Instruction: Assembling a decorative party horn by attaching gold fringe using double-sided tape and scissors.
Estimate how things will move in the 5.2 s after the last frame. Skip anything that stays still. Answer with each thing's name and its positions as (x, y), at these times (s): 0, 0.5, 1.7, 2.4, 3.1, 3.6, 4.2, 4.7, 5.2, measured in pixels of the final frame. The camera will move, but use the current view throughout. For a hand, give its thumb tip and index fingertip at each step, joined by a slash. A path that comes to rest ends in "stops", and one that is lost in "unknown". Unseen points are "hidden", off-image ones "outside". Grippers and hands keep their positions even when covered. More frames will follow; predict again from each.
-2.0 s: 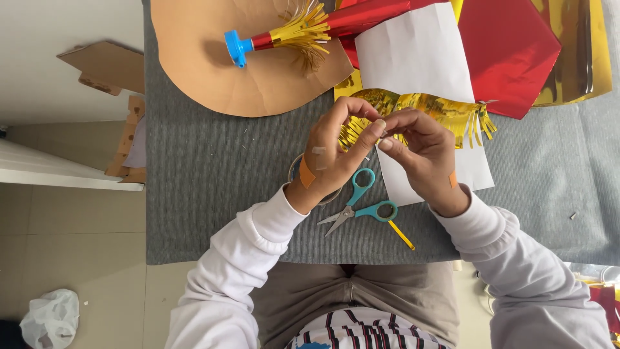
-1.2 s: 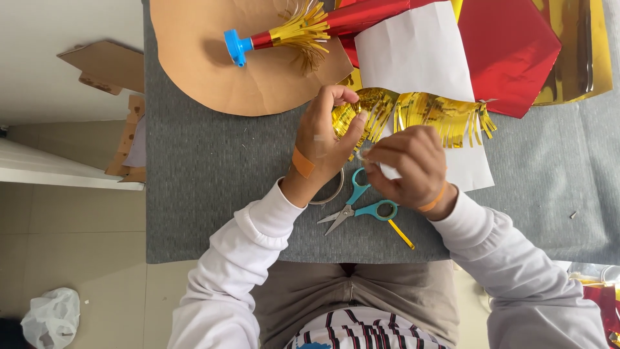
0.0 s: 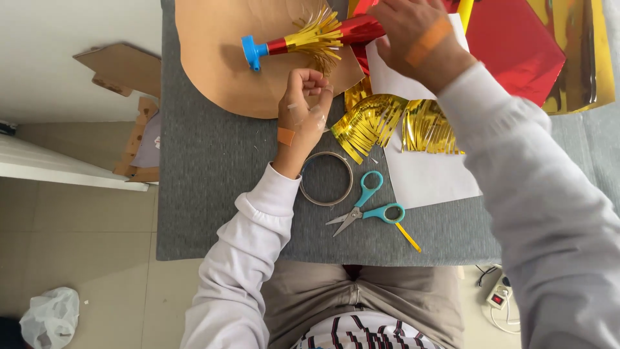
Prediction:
red party horn with blue mouthpiece and gold fringe: (341, 33) hidden (305, 68) (366, 64) (394, 66) (404, 62) stops
gold foil fringe strip: (412, 121) (412, 121) (436, 121) (455, 132) (456, 138) (455, 134) (459, 135) (458, 134) (451, 133)
small piece of clear tape: (321, 124) hidden hidden hidden hidden hidden hidden hidden (361, 158)
left hand: (330, 88)/(318, 80) (322, 77)/(313, 67) (313, 68)/(313, 49) (364, 95)/(354, 67) (380, 120)/(370, 77) (389, 126)/(375, 78) (390, 126)/(380, 84) (385, 119)/(378, 84) (384, 119)/(375, 78)

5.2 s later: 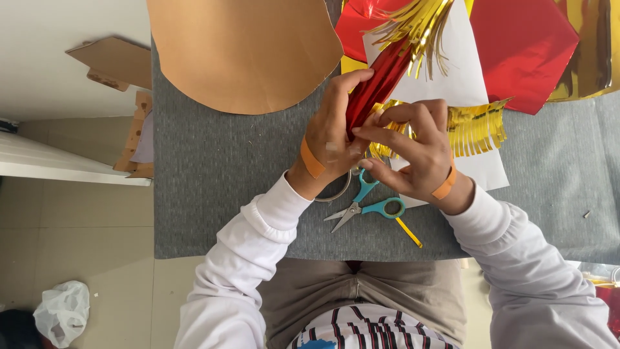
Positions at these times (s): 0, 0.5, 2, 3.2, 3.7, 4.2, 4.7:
red party horn with blue mouthpiece and gold fringe: (398, 52) (395, 51) (422, 80) (419, 71) (402, 56) (400, 62) (397, 67)
gold foil fringe strip: (450, 128) (437, 124) (415, 133) (423, 123) (421, 126) (395, 143) (393, 149)
small piece of clear tape: (356, 155) (361, 167) hidden hidden hidden hidden hidden
left hand: (380, 113)/(370, 70) (375, 108)/(369, 68) (389, 138)/(391, 93) (385, 132)/(365, 101) (372, 116)/(350, 98) (361, 103)/(361, 98) (364, 108)/(382, 83)
right hand: (360, 157)/(360, 129) (372, 160)/(370, 154) (382, 123)/(382, 114) (388, 109)/(420, 93) (393, 110)/(422, 108) (392, 114)/(395, 119) (391, 121)/(404, 117)

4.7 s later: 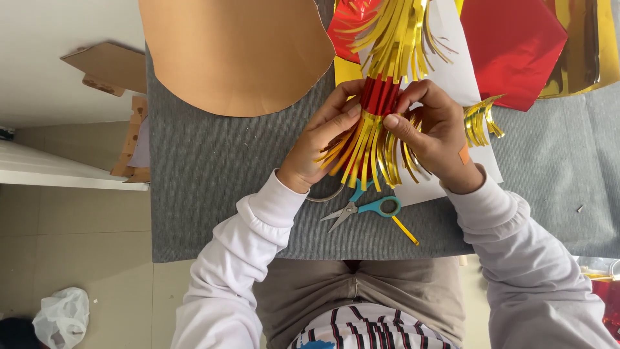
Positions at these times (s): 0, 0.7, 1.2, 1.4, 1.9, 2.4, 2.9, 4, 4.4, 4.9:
red party horn with blue mouthpiece and gold fringe: (389, 66) (376, 71) (386, 78) (384, 79) (357, 74) (377, 79) (371, 76) (374, 75) (375, 71) (377, 77)
gold foil fringe strip: (387, 147) (380, 151) (378, 157) (371, 157) (368, 153) (359, 156) stops
left hand: (357, 107)/(375, 82) (354, 106)/(373, 82) (366, 125)/(369, 84) (365, 125)/(369, 95) (361, 115)/(361, 95) (364, 124)/(363, 96) (362, 113)/(373, 92) (360, 116)/(366, 79) (358, 111)/(371, 85) (361, 116)/(366, 83)
right hand: (385, 119)/(398, 115) (382, 122)/(394, 117) (365, 120)/(384, 114) (370, 129)/(385, 120) (373, 129)/(384, 124) (366, 133)/(383, 124) (375, 129)/(391, 123) (372, 130)/(384, 123) (378, 127)/(391, 120) (377, 126)/(392, 115)

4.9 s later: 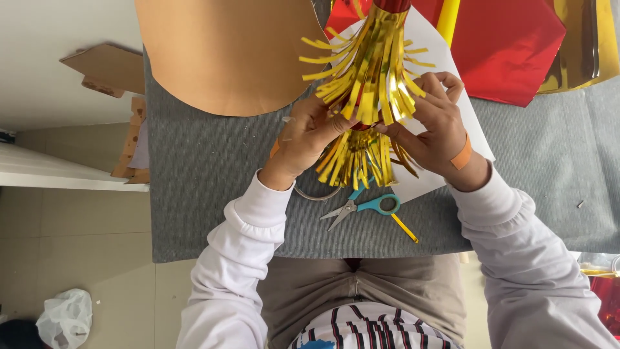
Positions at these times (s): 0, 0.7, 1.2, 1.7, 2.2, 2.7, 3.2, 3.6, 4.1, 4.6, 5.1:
red party horn with blue mouthpiece and gold fringe: (374, 76) (374, 73) (377, 72) (388, 73) (382, 72) (369, 69) (360, 71) (366, 75) (362, 72) stops
left hand: (358, 115)/(364, 81) (366, 113)/(370, 90) (364, 112)/(365, 74) (372, 120)/(370, 77) (369, 121)/(372, 77) (362, 113)/(367, 95) (372, 123)/(378, 97) (370, 121)/(374, 92) (370, 113)/(371, 97) (376, 117)/(374, 85) (361, 114)/(363, 75)

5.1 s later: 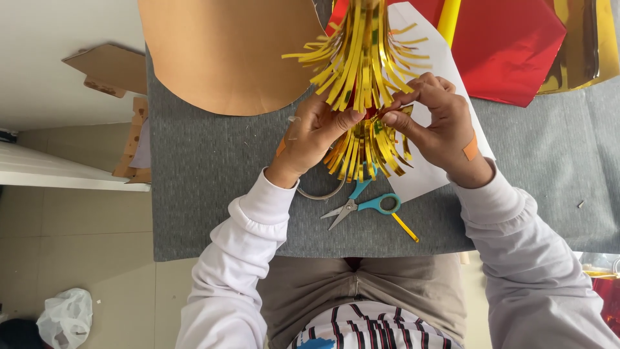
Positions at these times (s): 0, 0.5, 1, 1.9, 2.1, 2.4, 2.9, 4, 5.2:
red party horn with blue mouthpiece and gold fringe: (363, 72) (371, 70) (358, 67) (358, 68) (360, 67) (360, 68) (354, 66) (324, 61) (326, 66)
gold foil fringe strip: (366, 147) (370, 152) (372, 146) (370, 152) (368, 154) (364, 160) (359, 158) (354, 147) (354, 150)
small piece of clear tape: hidden hidden hidden hidden hidden hidden (313, 136) (397, 96) (362, 99)
left hand: (362, 113)/(364, 74) (371, 124)/(371, 84) (367, 112)/(371, 72) (370, 117)/(370, 72) (370, 117)/(370, 73) (385, 137)/(379, 87) (376, 117)/(357, 99) (357, 101)/(362, 77) (357, 105)/(364, 75)
right hand: (385, 118)/(394, 112) (382, 116)/(394, 112) (386, 113)/(392, 109) (382, 116)/(385, 115) (380, 115)/(385, 113) (374, 120)/(382, 113) (376, 132)/(397, 114) (391, 94)/(400, 91) (360, 109)/(373, 101)

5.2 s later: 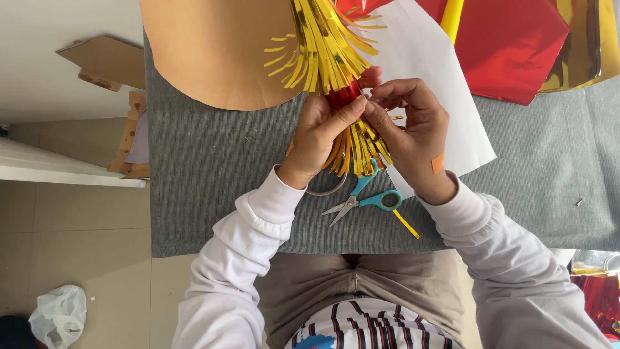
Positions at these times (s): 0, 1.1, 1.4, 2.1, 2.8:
red party horn with blue mouthpiece and gold fringe: (331, 60) (336, 66) (340, 70) (339, 60) (341, 62)
gold foil fringe strip: (358, 145) (362, 147) (365, 152) stops
left hand: (363, 100)/(370, 70) (356, 103)/(359, 75) (360, 110)/(370, 86) (348, 102)/(384, 81) (355, 92)/(377, 74)
right hand: (365, 104)/(378, 96) (366, 108)/(386, 70) (377, 98)/(382, 72) (371, 106)/(353, 81) (355, 126)/(368, 56)

